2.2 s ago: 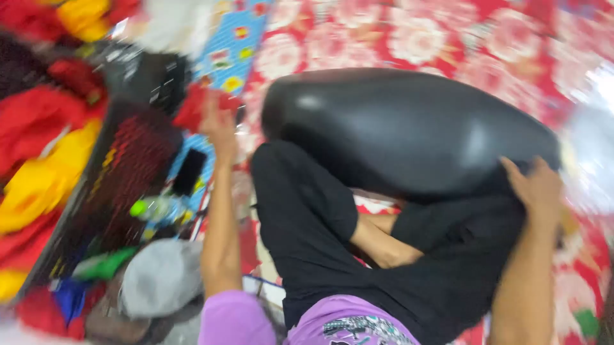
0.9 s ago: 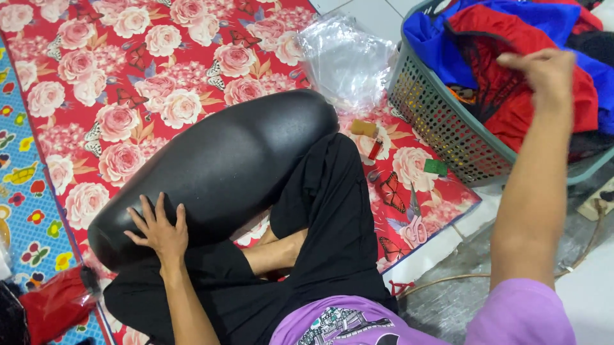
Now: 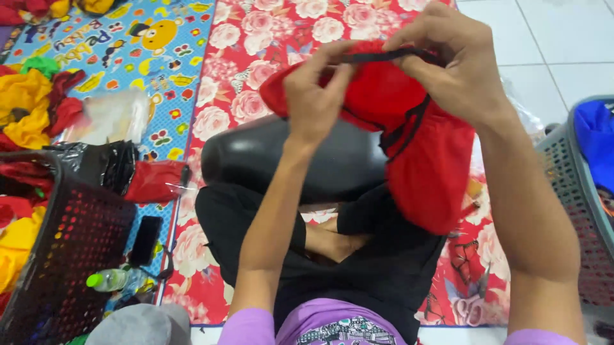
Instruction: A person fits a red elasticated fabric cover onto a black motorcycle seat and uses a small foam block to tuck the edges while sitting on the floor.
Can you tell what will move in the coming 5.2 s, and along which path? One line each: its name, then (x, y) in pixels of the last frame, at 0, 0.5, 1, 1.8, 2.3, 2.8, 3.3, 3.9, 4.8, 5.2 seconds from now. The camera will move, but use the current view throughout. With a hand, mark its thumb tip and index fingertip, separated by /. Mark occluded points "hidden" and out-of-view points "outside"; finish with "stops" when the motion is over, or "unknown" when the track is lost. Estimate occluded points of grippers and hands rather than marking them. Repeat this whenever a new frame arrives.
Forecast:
red fabric seat cover with black elastic trim: (408, 129) (312, 103) (326, 131) (329, 116) (322, 135) (317, 153) (317, 175) (315, 178) (315, 179) (315, 173)
left hand: (350, 66)/(350, 44) (212, 67)/(212, 65) (261, 146)/(255, 129) (318, 140)/(319, 126) (318, 126)/(316, 118) (328, 153)/(323, 148) (309, 143)/(313, 158) (319, 158)/(319, 153) (328, 160)/(326, 150) (301, 144)/(304, 145)
right hand: (403, 62)/(393, 48) (411, 75)/(414, 63) (376, 129)/(379, 128) (345, 127)/(340, 127) (334, 125)/(329, 117) (336, 143)/(337, 147) (332, 151)/(327, 153) (338, 154)/(330, 154) (342, 146)/(343, 157) (332, 154)/(334, 155)

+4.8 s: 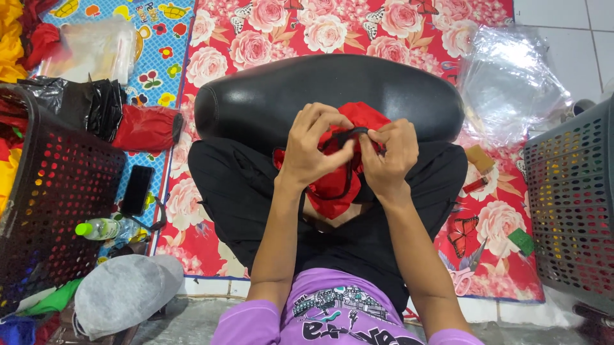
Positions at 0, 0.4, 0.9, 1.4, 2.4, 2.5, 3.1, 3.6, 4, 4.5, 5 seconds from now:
red fabric seat cover with black elastic trim: (341, 158) (341, 151) (365, 136) (357, 159) (361, 156) (354, 162) (353, 155) (361, 149) (355, 153) (347, 156) (350, 162)
left hand: (351, 135)/(352, 124) (323, 114)/(328, 116) (293, 116)/(299, 118) (330, 119)/(332, 113) (341, 140)/(336, 131) (358, 148)/(347, 129) (319, 123)/(323, 126) (300, 116)/(304, 119) (328, 124)/(331, 120) (303, 117)/(302, 130) (314, 127)/(318, 131)
right hand: (368, 120)/(368, 133) (355, 128)/(358, 129) (447, 104)/(441, 112) (405, 121)/(401, 116) (414, 113)/(413, 116) (393, 122)/(395, 126) (407, 118)/(403, 124) (444, 110)/(438, 115) (400, 121)/(404, 113) (406, 126)/(400, 131) (400, 129)/(395, 133)

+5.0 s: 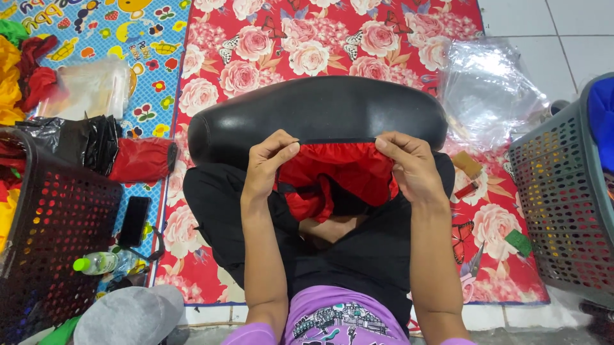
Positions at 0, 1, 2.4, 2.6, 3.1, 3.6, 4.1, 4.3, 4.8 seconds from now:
red fabric seat cover with black elastic trim: (336, 175) (341, 177) (333, 167) (331, 171) (319, 177) (316, 163) (312, 166) (313, 180) (319, 170)
left hand: (299, 146)/(303, 149) (327, 146)/(329, 147) (294, 130)/(300, 141) (310, 153)/(307, 147) (320, 143)/(322, 137) (277, 133)/(282, 135) (269, 132)/(272, 125) (299, 154)/(301, 148) (294, 146)/(296, 150)
right hand: (380, 141)/(376, 145) (375, 143)/(372, 148) (377, 129)/(373, 131) (357, 138)/(356, 129) (339, 135)/(338, 142) (374, 125)/(367, 129) (366, 129)/(367, 124) (350, 146)/(348, 138) (365, 133)/(362, 140)

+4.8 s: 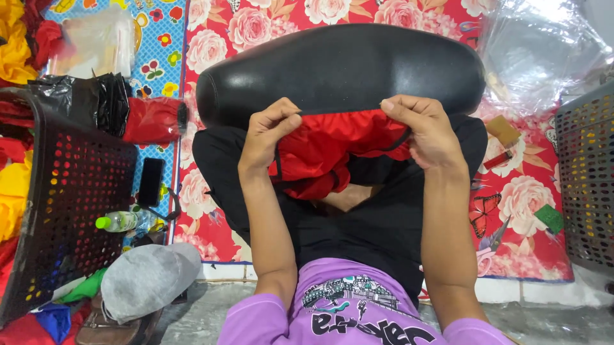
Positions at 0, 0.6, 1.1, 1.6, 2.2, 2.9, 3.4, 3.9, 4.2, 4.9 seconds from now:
red fabric seat cover with black elastic trim: (331, 146) (358, 140) (376, 128) (368, 144) (355, 157) (364, 148) (352, 158) (337, 148) (333, 152) (369, 148)
left hand: (304, 119)/(306, 123) (367, 137)/(365, 108) (323, 117)/(328, 118) (302, 106)/(308, 108) (317, 125)/(320, 130) (341, 140)/(342, 131) (332, 124)/(332, 129) (314, 121)/(318, 125) (316, 124)/(315, 126) (299, 125)/(297, 130)
right hand: (387, 103)/(382, 112) (387, 108)/(384, 111) (435, 104)/(433, 113) (445, 106)/(440, 107) (415, 122)/(406, 126) (415, 112)/(413, 122) (389, 125)/(389, 131) (354, 134)/(353, 132) (354, 129)/(351, 125) (436, 111)/(432, 113)

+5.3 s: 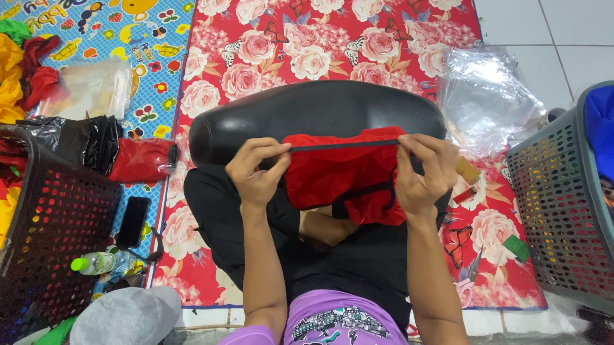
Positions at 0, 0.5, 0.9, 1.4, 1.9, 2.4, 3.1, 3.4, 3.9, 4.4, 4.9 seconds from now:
red fabric seat cover with black elastic trim: (343, 172) (344, 183) (346, 184) (363, 177) (351, 166) (349, 175) (372, 177) (360, 176) (351, 179) (347, 189) (347, 188)
left hand: (287, 146)/(289, 145) (296, 148)/(298, 165) (309, 152)/(315, 149) (344, 162)/(344, 146) (314, 139)/(316, 137) (287, 144)/(292, 144) (295, 152)/(305, 152) (281, 146)/(291, 144) (291, 142)/(296, 135) (293, 152)/(300, 158) (301, 149)/(306, 140)
right hand: (399, 137)/(397, 139) (386, 152)/(381, 165) (374, 159)/(369, 151) (363, 150)/(361, 153) (340, 182)/(346, 173) (404, 143)/(403, 142) (430, 144)/(428, 143) (427, 137)/(425, 137) (392, 144)/(394, 138) (391, 145)/(387, 158) (378, 156)/(377, 150)

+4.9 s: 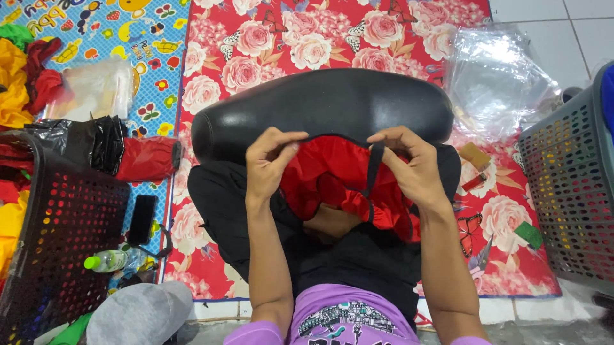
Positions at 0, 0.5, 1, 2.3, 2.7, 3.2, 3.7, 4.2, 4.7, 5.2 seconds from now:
red fabric seat cover with black elastic trim: (343, 180) (338, 172) (344, 168) (340, 177) (329, 170) (321, 175) (333, 169) stops
left hand: (296, 142)/(300, 133) (348, 156)/(343, 141) (314, 137)/(318, 137) (302, 139)/(302, 148) (306, 140)/(309, 134) (334, 147)/(335, 144) (298, 138)/(299, 140) (312, 140)/(314, 133) (299, 138)/(303, 154) (304, 137)/(317, 135)
right hand: (374, 147)/(373, 141) (360, 142)/(362, 147) (404, 128)/(401, 132) (395, 140)/(391, 145) (382, 135)/(381, 133) (359, 143)/(355, 144) (399, 130)/(397, 135) (379, 137)/(381, 131) (389, 136)/(385, 151) (389, 140)/(389, 137)

